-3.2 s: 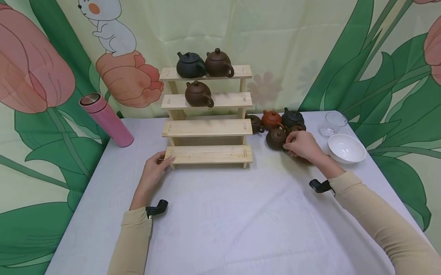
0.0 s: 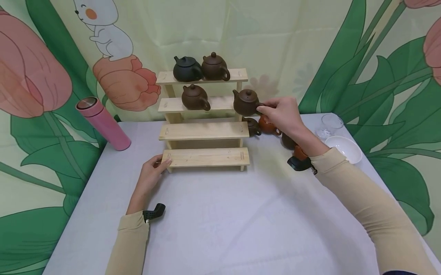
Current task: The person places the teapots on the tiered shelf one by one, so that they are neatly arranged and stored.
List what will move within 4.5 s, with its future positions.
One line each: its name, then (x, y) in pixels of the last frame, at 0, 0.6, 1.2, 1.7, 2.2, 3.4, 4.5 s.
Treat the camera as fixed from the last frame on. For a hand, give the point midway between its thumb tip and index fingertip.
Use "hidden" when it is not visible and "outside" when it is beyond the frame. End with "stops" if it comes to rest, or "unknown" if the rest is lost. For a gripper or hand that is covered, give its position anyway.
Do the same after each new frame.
dark brown round teapot: (246, 102) (229, 99) (222, 97) stops
right hand: (261, 108) (242, 104) (234, 99) (233, 101) (239, 102) (291, 132) (327, 161)

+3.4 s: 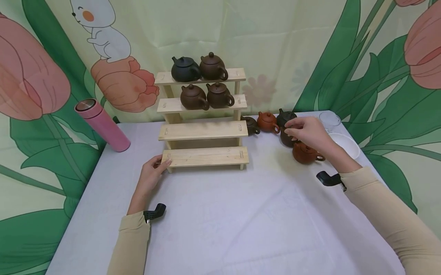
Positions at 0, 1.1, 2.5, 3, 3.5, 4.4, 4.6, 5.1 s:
orange-red clay teapot: (305, 153) (304, 153) (302, 154) (292, 148) (283, 138) (251, 129) (242, 129) (222, 128)
right hand: (289, 129) (325, 158) (316, 161) (308, 156) (300, 147) (269, 134) (259, 135) (237, 135)

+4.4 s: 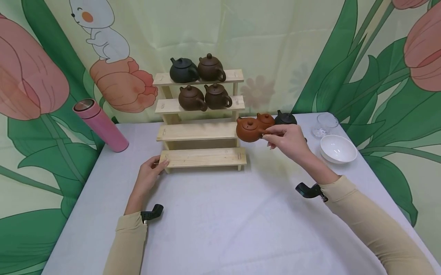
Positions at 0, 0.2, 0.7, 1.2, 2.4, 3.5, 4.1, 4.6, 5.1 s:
orange-red clay teapot: (249, 130) (240, 130) (220, 129) (202, 128) (193, 126) stops
right hand: (266, 136) (257, 136) (234, 136) (215, 134) (211, 135) (261, 136) (289, 140) (302, 141) (302, 144)

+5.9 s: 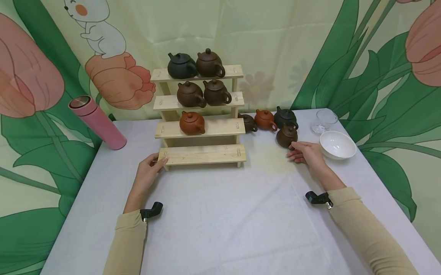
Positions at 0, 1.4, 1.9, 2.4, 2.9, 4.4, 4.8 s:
dark brown teapot with loop handle: (287, 137) (261, 122) (251, 121) (232, 121) (221, 121) stops
right hand: (294, 145) (276, 129) (266, 126) (247, 127) (232, 128) (255, 125) (259, 128)

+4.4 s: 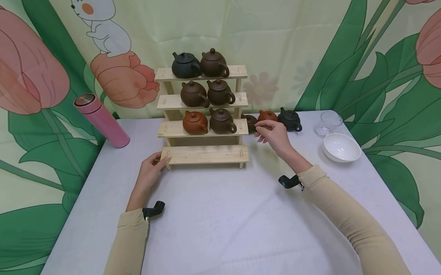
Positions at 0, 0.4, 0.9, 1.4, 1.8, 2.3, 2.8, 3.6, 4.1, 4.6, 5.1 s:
squat brown teapot: (250, 124) (250, 124) (250, 124) (251, 124) (251, 125) (252, 132) (257, 136) (262, 145) (255, 152) (239, 157) (221, 160)
right hand: (258, 126) (263, 129) (260, 130) (257, 132) (256, 133) (260, 136) (271, 141) (280, 148) (275, 154) (258, 160) (239, 164)

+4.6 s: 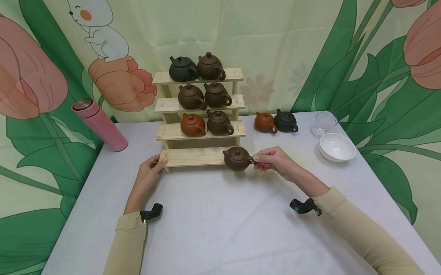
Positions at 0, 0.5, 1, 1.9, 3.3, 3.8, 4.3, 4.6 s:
squat brown teapot: (237, 158) (219, 161) (204, 159) (186, 153) stops
right hand: (255, 161) (237, 165) (221, 163) (195, 161) (200, 162) (218, 160) (237, 152) (248, 145)

